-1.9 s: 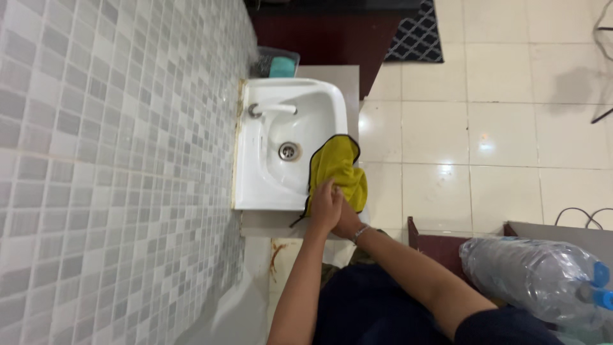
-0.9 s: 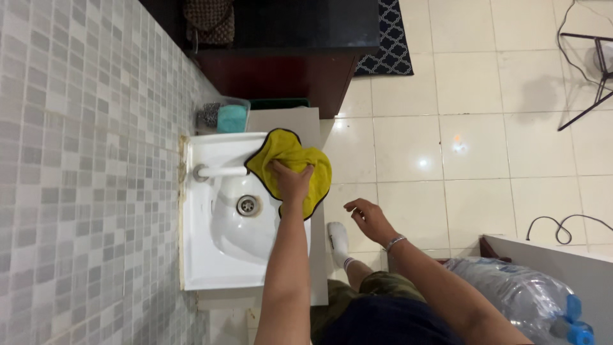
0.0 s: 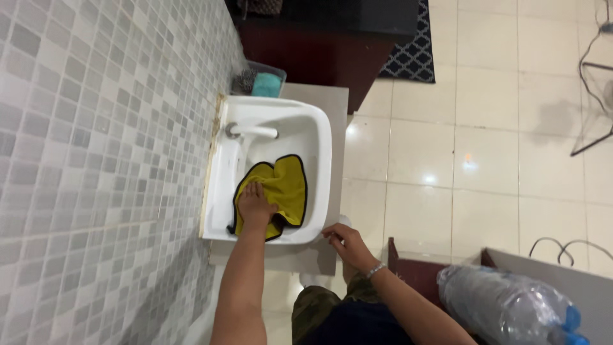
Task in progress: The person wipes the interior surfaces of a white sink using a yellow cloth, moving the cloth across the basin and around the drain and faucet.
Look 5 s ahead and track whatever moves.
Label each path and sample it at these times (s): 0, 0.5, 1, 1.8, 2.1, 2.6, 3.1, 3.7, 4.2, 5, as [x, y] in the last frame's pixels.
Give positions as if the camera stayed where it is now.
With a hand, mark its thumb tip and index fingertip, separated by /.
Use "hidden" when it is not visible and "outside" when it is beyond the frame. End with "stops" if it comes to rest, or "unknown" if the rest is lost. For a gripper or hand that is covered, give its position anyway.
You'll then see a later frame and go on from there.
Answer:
yellow cloth with black trim: [272, 196] [282, 167] [293, 181] [314, 192] [317, 156] [316, 187] [243, 224] [289, 237] [319, 192] [311, 137]
left hand: [278, 202]/[258, 183] [278, 161]/[267, 146] [302, 187]/[284, 176] [334, 196]/[311, 184] [334, 154]/[316, 146] [329, 194]/[311, 183] [223, 231]/[223, 214] [303, 245]/[304, 237] [328, 183]/[318, 163] [332, 116]/[290, 137]
right hand: [332, 238]/[324, 233] [327, 197]/[319, 195] [307, 223]/[299, 221] [341, 203]/[334, 201] [349, 180]/[341, 177] [326, 192]/[320, 191] [300, 247]/[294, 246] [316, 251]/[310, 247] [370, 230]/[364, 224] [361, 153]/[354, 152]

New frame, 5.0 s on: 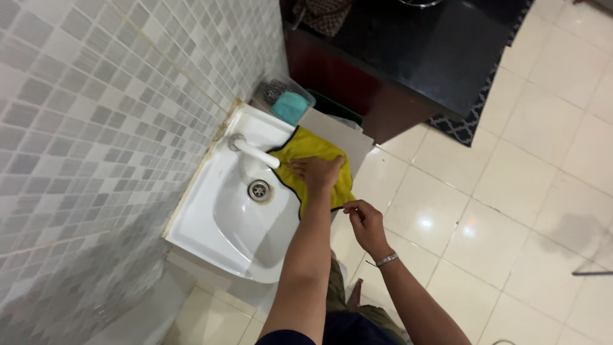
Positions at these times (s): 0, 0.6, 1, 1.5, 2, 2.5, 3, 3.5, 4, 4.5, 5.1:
yellow cloth with black trim: [312, 169] [270, 145] [279, 152] [315, 192] [304, 242] [271, 272] [237, 255] [200, 244] [208, 252] [214, 241] [221, 180]
left hand: [342, 157]/[292, 159] [287, 134]/[263, 145] [289, 142]/[267, 155] [337, 198]/[312, 192] [318, 247]/[292, 249] [267, 315]/[244, 316] [235, 325]/[222, 321] [204, 294]/[193, 287] [195, 284]/[194, 270] [211, 238]/[194, 215] [218, 172]/[223, 150]
right hand: [352, 212]/[346, 207] [302, 152]/[290, 139] [310, 156]/[295, 140] [352, 193]/[331, 179] [349, 238]/[321, 228] [283, 281]/[262, 254] [231, 261]/[211, 230] [186, 253]/[187, 209] [213, 258]/[199, 240] [243, 252]/[250, 230] [262, 237]/[264, 222]

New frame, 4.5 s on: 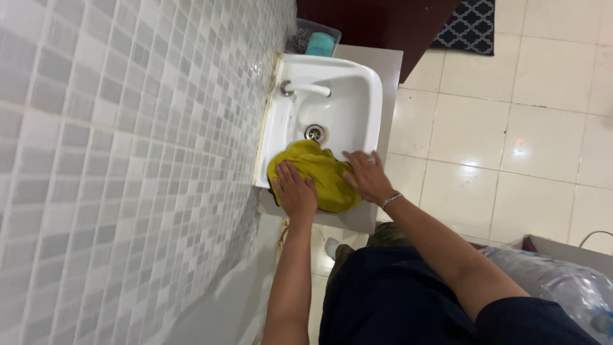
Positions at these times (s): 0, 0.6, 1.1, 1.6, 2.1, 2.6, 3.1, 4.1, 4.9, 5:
yellow cloth with black trim: [314, 176] [299, 123] [297, 144] [319, 173] [342, 171] [351, 127] [346, 109] [308, 178] [337, 140] [342, 137]
left hand: [309, 177]/[288, 160] [295, 116]/[294, 94] [297, 159]/[280, 133] [310, 211]/[307, 194] [324, 184]/[318, 173] [354, 141]/[346, 128] [346, 147]/[337, 128] [299, 188]/[294, 171] [330, 153]/[320, 143] [335, 156]/[325, 146]
right hand: [344, 177]/[344, 155] [356, 159]/[352, 145] [348, 162]/[342, 148] [332, 195]/[329, 172] [351, 184]/[364, 162] [364, 126]/[376, 96] [359, 111]/[357, 89] [308, 193]/[308, 166] [338, 132]/[339, 110] [338, 123]/[334, 101]

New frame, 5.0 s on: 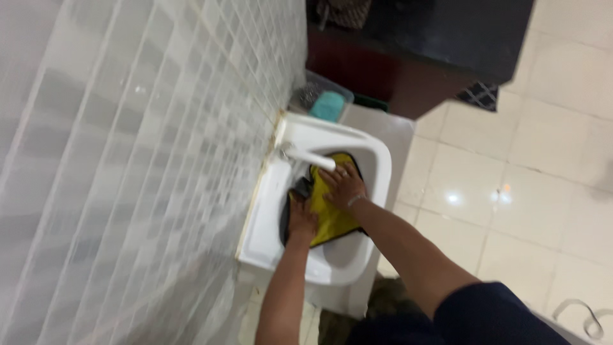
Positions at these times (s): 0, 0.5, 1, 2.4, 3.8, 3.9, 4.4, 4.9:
yellow cloth with black trim: [325, 201] [315, 195] [310, 244] [363, 169] [366, 179] [369, 171] [369, 181] [302, 242]
left hand: [315, 216]/[306, 202] [316, 202]/[305, 184] [312, 258]/[307, 255] [379, 166]/[357, 152] [386, 168]/[358, 151] [390, 156]/[361, 144] [385, 177]/[362, 158] [296, 260]/[302, 235]
right hand: [322, 193]/[321, 167] [318, 196]/[316, 175] [327, 267]/[331, 257] [405, 256]/[409, 239] [388, 225]/[402, 204] [393, 226]/[407, 206] [395, 237]/[407, 219] [298, 267]/[307, 244]

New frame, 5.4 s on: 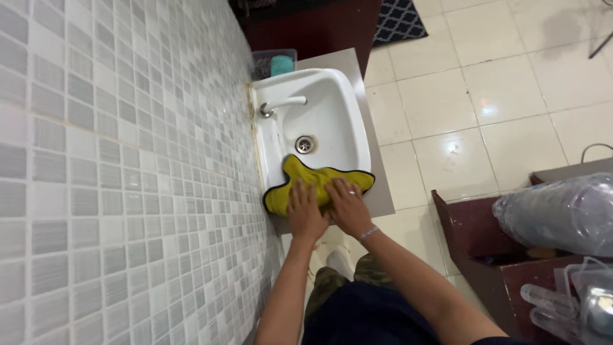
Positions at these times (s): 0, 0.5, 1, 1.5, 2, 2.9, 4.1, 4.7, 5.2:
yellow cloth with black trim: [315, 188] [349, 178] [351, 132] [345, 125] [356, 179] [322, 141] [346, 164] [356, 153] [341, 110]
left hand: [325, 209]/[310, 181] [377, 173]/[356, 157] [362, 108]/[330, 107] [352, 113]/[329, 106] [372, 188]/[353, 169] [318, 136]/[298, 129] [353, 166]/[344, 173] [352, 159]/[339, 147] [336, 169]/[325, 164]
right hand: [329, 211]/[326, 185] [393, 206]/[399, 185] [420, 173]/[419, 152] [422, 161]/[421, 145] [406, 196]/[398, 180] [339, 140]/[328, 125] [363, 177]/[362, 170] [355, 159]/[366, 137] [335, 110]/[346, 86]

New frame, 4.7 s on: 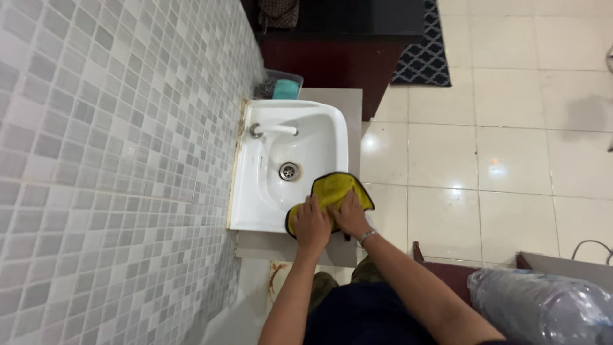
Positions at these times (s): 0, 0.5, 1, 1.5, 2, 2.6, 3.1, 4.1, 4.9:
yellow cloth with black trim: [330, 204] [331, 153] [326, 194] [286, 221] [274, 217] [319, 172] [290, 149] [317, 184] [276, 253]
left hand: [324, 212]/[313, 196] [303, 220]/[294, 211] [281, 266]/[277, 258] [267, 309]/[260, 298] [286, 294]/[281, 285] [292, 230]/[290, 222] [290, 217]/[280, 211] [312, 233]/[308, 222] [254, 287]/[251, 291]
right hand: [329, 209]/[346, 188] [325, 152]/[341, 130] [326, 213]/[327, 198] [283, 237]/[277, 227] [287, 231]/[274, 225] [319, 161]/[311, 138] [274, 138]/[251, 132] [326, 202]/[324, 194] [282, 248]/[287, 219]

